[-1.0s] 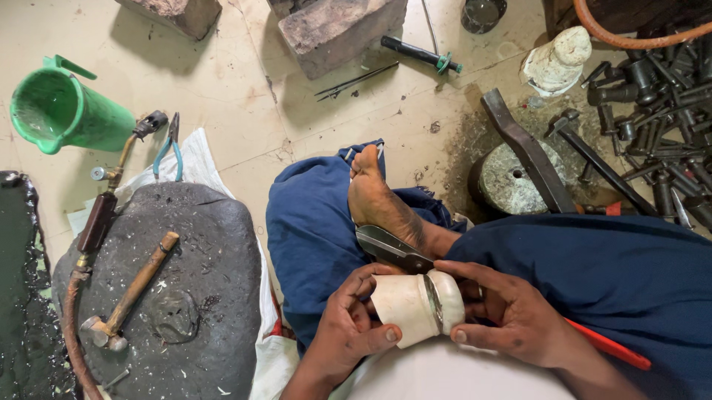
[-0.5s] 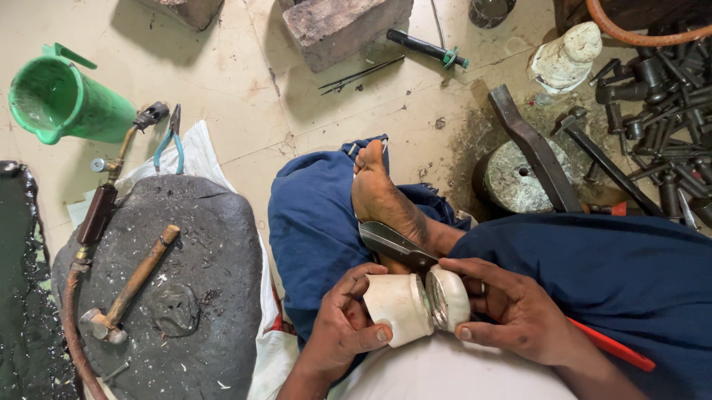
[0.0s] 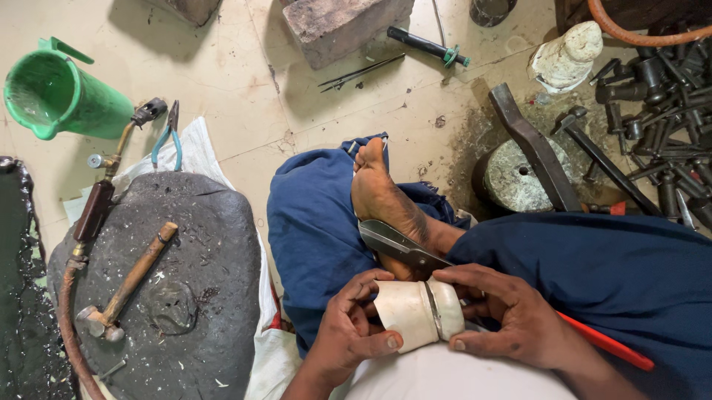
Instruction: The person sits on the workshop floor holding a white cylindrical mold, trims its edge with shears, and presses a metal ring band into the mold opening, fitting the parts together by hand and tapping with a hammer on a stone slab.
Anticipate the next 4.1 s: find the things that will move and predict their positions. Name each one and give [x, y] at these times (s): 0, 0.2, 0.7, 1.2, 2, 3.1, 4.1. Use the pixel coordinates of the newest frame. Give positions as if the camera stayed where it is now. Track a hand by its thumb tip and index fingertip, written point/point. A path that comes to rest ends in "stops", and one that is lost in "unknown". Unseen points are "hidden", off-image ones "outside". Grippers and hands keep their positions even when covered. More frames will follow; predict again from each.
white metal cylindrical sleeve: [405, 314] [408, 316] [409, 312] [417, 300] [414, 318] [420, 321] [427, 323]
rounded white metal ring cap: [447, 309] [447, 310] [447, 305] [459, 296] [457, 310] [463, 304] [474, 298]
left hand: [398, 335]/[390, 276] [402, 340]/[392, 279] [403, 333]/[393, 277] [404, 310]/[399, 264] [412, 341]/[419, 282] [426, 372]/[421, 283] [434, 394]/[423, 269]
right hand: [454, 343]/[437, 277] [452, 347]/[433, 276] [455, 341]/[437, 274] [464, 328]/[446, 262] [462, 351]/[443, 272] [474, 341]/[452, 268] [485, 335]/[473, 263]

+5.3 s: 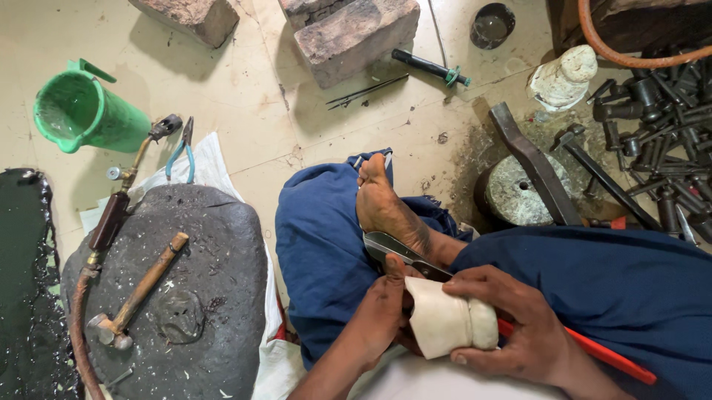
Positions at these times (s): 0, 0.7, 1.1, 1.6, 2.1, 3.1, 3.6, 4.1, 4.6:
white metal cylindrical sleeve: [438, 318] [427, 314] [419, 310] [420, 317] [427, 319] [424, 323] [425, 326] [420, 324] [411, 320]
rounded white metal ring cap: [482, 323] [469, 313] [465, 314] [458, 315] [464, 314] [462, 323] [462, 326] [455, 323] [443, 317]
left hand: [394, 257]/[427, 288] [419, 349]/[417, 276] [408, 327]/[418, 274] [406, 324]/[422, 281] [422, 334]/[424, 283] [421, 340]/[419, 286] [429, 350]/[420, 292] [424, 338]/[418, 290] [417, 324]/[414, 290]
right hand: [458, 360]/[448, 287] [466, 359]/[446, 271] [472, 364]/[455, 271] [470, 337]/[457, 268] [469, 356]/[454, 274] [466, 364]/[448, 280] [466, 368]/[447, 283] [458, 365]/[444, 282] [445, 349]/[435, 276]

